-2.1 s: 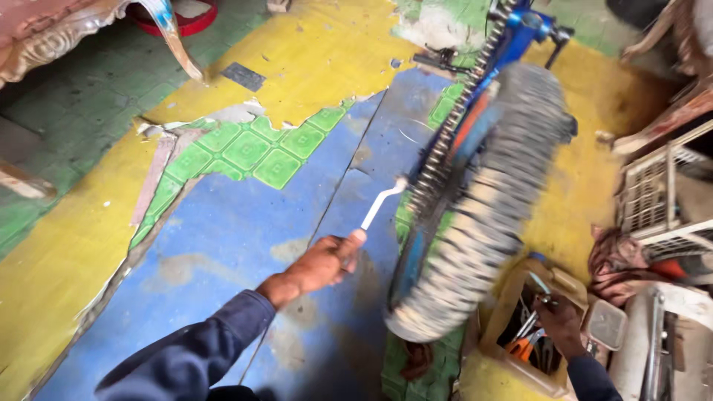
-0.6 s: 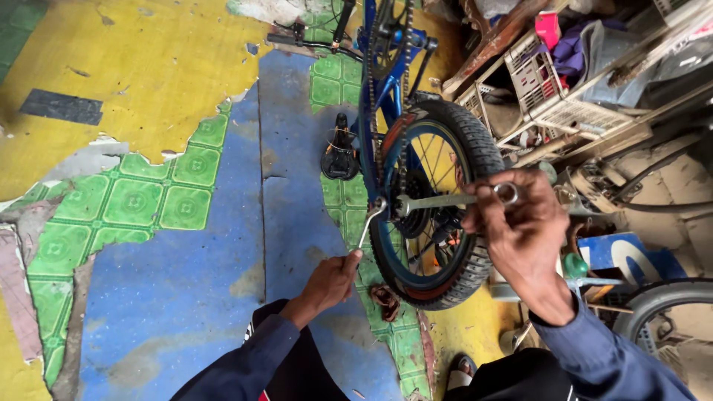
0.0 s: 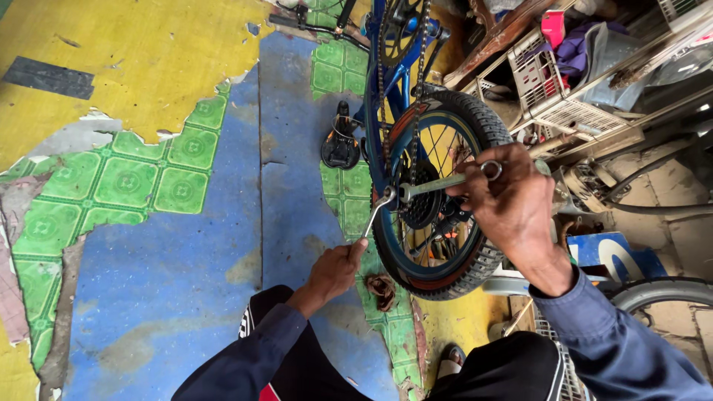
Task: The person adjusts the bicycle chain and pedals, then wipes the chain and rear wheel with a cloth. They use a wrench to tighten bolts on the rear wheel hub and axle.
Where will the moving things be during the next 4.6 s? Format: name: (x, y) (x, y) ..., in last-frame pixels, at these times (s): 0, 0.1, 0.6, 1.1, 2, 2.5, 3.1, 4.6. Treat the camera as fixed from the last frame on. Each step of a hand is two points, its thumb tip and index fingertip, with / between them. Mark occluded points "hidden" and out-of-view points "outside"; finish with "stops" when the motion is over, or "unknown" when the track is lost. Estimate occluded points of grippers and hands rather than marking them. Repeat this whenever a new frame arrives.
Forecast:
silver offset ring wrench: (369, 226) (369, 227) (368, 226) (367, 224) (349, 219) (340, 219) (337, 216) (326, 220)
steel combination wrench: (449, 182) (448, 184) (444, 185) (437, 174) (410, 184) (401, 185) hidden hidden
left hand: (365, 254)/(372, 234) (362, 253)/(371, 229) (365, 241)/(364, 253) (365, 244)/(365, 246) (347, 236)/(345, 252) (337, 236)/(327, 268) (333, 234)/(323, 266) (323, 234)/(311, 271)
right hand: (482, 167)/(481, 167) (482, 166)/(475, 169) (462, 176)/(470, 184) (455, 166)/(457, 171) (418, 180)/(432, 181) (405, 193)/(412, 183) (400, 185)/(413, 180) (395, 187)/(407, 180)

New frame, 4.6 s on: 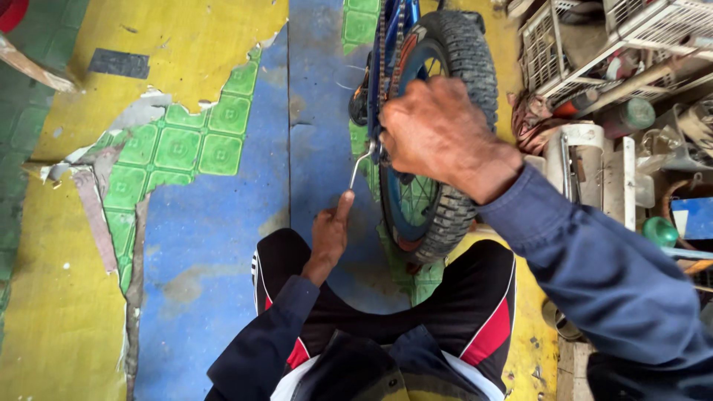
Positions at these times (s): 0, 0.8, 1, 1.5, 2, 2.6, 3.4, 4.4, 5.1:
silver offset ring wrench: (352, 180) (340, 180) (339, 181) (357, 180) (353, 185) (332, 189) hidden hidden hidden
left hand: (347, 194)/(339, 231) (337, 192)/(327, 231) (334, 195)/(327, 233) (353, 196)/(355, 219) (347, 199)/(345, 213) (326, 208)/(322, 218) (347, 147)/(334, 145) (344, 53)/(348, 57) (364, 24)/(345, 84)
right hand: (394, 139)/(409, 131) (386, 139)/(390, 127) (376, 140)/(377, 127) (385, 138)/(406, 131) (386, 134)/(409, 132) (377, 134)/(398, 132) (382, 139)/(390, 127) (375, 124)/(380, 105) (374, 143)/(378, 117)

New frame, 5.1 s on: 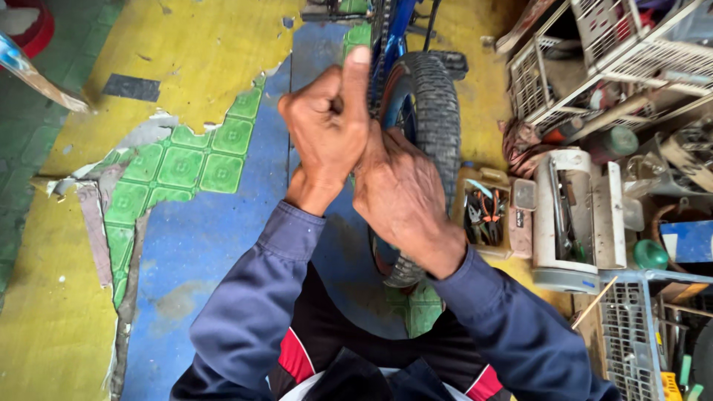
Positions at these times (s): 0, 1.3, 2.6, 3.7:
left hand: (356, 53)/(339, 105) (379, 64)/(365, 77) outside/(362, 19) (338, 237)/(339, 240)
right hand: (366, 160)/(370, 136) (391, 129)/(381, 136) (356, 196)/(359, 185) (332, 313)/(338, 320)

